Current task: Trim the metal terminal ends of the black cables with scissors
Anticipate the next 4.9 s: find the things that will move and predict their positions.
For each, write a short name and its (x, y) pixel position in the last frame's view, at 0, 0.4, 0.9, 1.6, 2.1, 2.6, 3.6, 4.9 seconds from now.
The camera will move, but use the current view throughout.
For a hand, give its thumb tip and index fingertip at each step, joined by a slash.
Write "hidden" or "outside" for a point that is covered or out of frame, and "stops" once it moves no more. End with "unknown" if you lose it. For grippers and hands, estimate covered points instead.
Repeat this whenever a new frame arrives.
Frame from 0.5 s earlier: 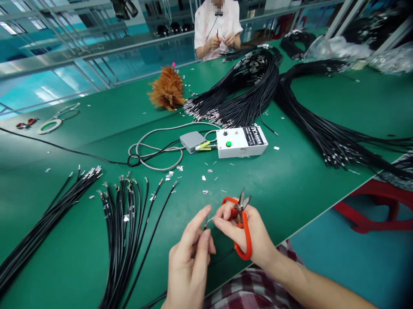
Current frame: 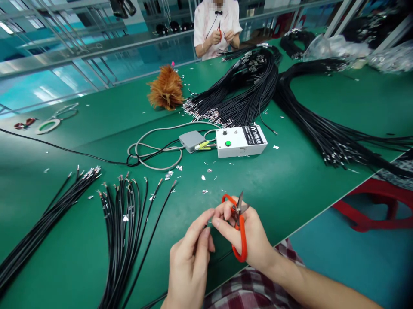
red-handled scissors: (237, 220) (230, 215) (223, 225) (228, 221) (227, 225) (233, 222) (233, 212) (239, 230)
black cable with metal end: (206, 227) (195, 223) (197, 228) (201, 225) (203, 226) (204, 225) (179, 243) (181, 231)
black cable with metal end: (219, 259) (219, 259) (219, 259) (219, 259) (219, 259) (219, 259) (219, 259) (197, 253)
left hand: (211, 231)/(212, 214) (199, 223)/(200, 212) (203, 226)/(205, 216) (205, 224)/(204, 214) (211, 227)/(206, 213) (212, 224)/(217, 225) (181, 206)/(184, 207) (206, 240)/(214, 241)
right hand: (213, 222)/(228, 223) (213, 222)/(228, 220) (209, 229)/(229, 227) (216, 224)/(235, 223) (216, 227)/(236, 226) (225, 221)/(238, 220) (223, 211)/(239, 215) (220, 239)/(223, 240)

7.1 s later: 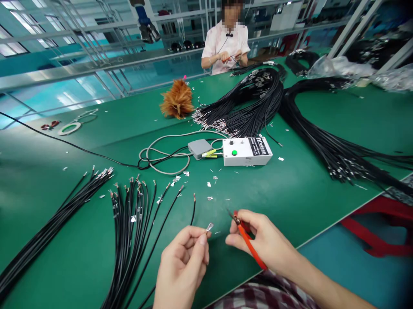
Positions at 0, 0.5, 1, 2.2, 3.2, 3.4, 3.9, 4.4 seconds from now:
red-handled scissors: (244, 233) (233, 245) (237, 248) (239, 221) (239, 223) (239, 225) (232, 238) (225, 236)
left hand: (209, 232)/(210, 239) (212, 236)/(211, 246) (218, 240)/(214, 250) (214, 235)/(213, 242) (218, 231)/(212, 245) (215, 230)/(213, 237) (215, 231)/(216, 222) (208, 229)/(208, 218)
right hand: (223, 242)/(235, 239) (217, 263)/(241, 254) (219, 262)/(247, 259) (213, 231)/(227, 224) (214, 231)/(224, 226) (214, 230)/(225, 226) (218, 231)/(225, 235) (210, 244)/(229, 240)

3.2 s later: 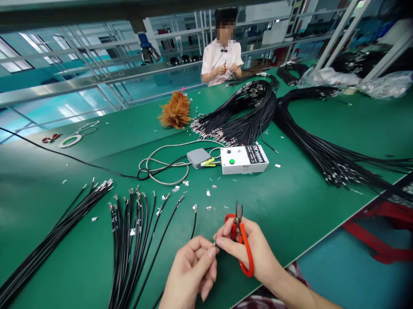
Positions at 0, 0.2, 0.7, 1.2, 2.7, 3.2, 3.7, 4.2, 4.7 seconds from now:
red-handled scissors: (239, 233) (239, 235) (233, 249) (227, 248) (237, 238) (236, 230) (225, 243) (223, 242) (222, 241)
black cable with metal end: (213, 245) (212, 244) (211, 244) (204, 244) (215, 252) (214, 253) (203, 247) stops
left hand: (218, 243)/(214, 258) (216, 242)/(214, 249) (216, 243)/(217, 233) (208, 241)/(208, 229) (221, 253)/(220, 266) (220, 253)/(217, 264) (210, 243)/(207, 260) (210, 247)/(205, 265) (207, 245)/(205, 262)
right hand: (215, 243)/(224, 237) (215, 242)/(226, 237) (219, 242)/(226, 247) (212, 256)/(230, 251) (215, 241)/(225, 239) (216, 239)/(226, 235) (217, 241)/(230, 243) (226, 231)/(230, 242) (220, 235)/(227, 241)

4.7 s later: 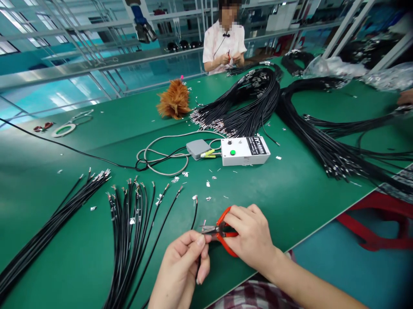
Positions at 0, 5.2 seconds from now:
red-handled scissors: (221, 230) (258, 210)
left hand: (207, 233)/(205, 249) (230, 240)/(236, 250)
right hand: (220, 224)/(226, 230) (263, 214)/(252, 212)

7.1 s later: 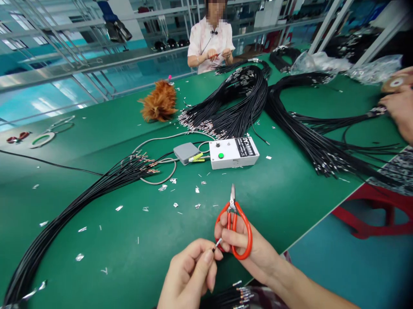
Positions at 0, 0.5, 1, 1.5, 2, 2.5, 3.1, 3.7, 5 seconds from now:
red-handled scissors: (233, 220) (231, 222) (232, 223) (236, 222) (229, 224) (229, 221) (234, 222) (232, 226) (247, 240)
black cable with metal end: (214, 249) (212, 247) (210, 246) (212, 247) (213, 246) (211, 245) (213, 242) (211, 241) (199, 234)
left hand: (217, 246)/(221, 261) (217, 245)/(218, 259) (210, 242)/(215, 262) (217, 247)/(212, 265) (217, 246)/(220, 261) (214, 243)/(219, 259) (213, 248)/(218, 262) (213, 238)/(214, 254) (202, 236)/(206, 241)
right hand: (220, 236)/(221, 227) (218, 236)/(220, 228) (217, 237)/(221, 230) (218, 238)/(223, 230) (218, 241)/(218, 231) (217, 234)/(218, 227) (220, 239)/(223, 230) (218, 237)/(222, 230) (233, 252)/(243, 252)

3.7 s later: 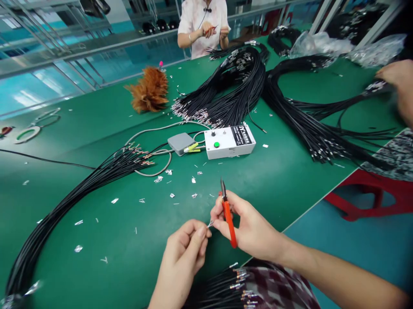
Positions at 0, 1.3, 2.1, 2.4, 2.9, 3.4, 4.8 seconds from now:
red-handled scissors: (228, 213) (243, 226) (233, 240) (233, 239) (236, 243) (229, 243) hidden
black cable with metal end: (207, 227) (195, 222) (204, 225) (205, 226) (198, 227) (202, 229) (198, 229)
left hand: (209, 225)/(211, 239) (198, 223)/(203, 228) (208, 227)/(210, 237) (205, 227)/(208, 236) (200, 227)/(205, 237) (202, 227)/(207, 242) (202, 233)/(204, 240)
right hand: (214, 224)/(217, 217) (229, 237)/(238, 236) (219, 263)/(237, 255) (218, 260)/(240, 255) (224, 269)/(239, 257) (216, 270)/(237, 249) unknown

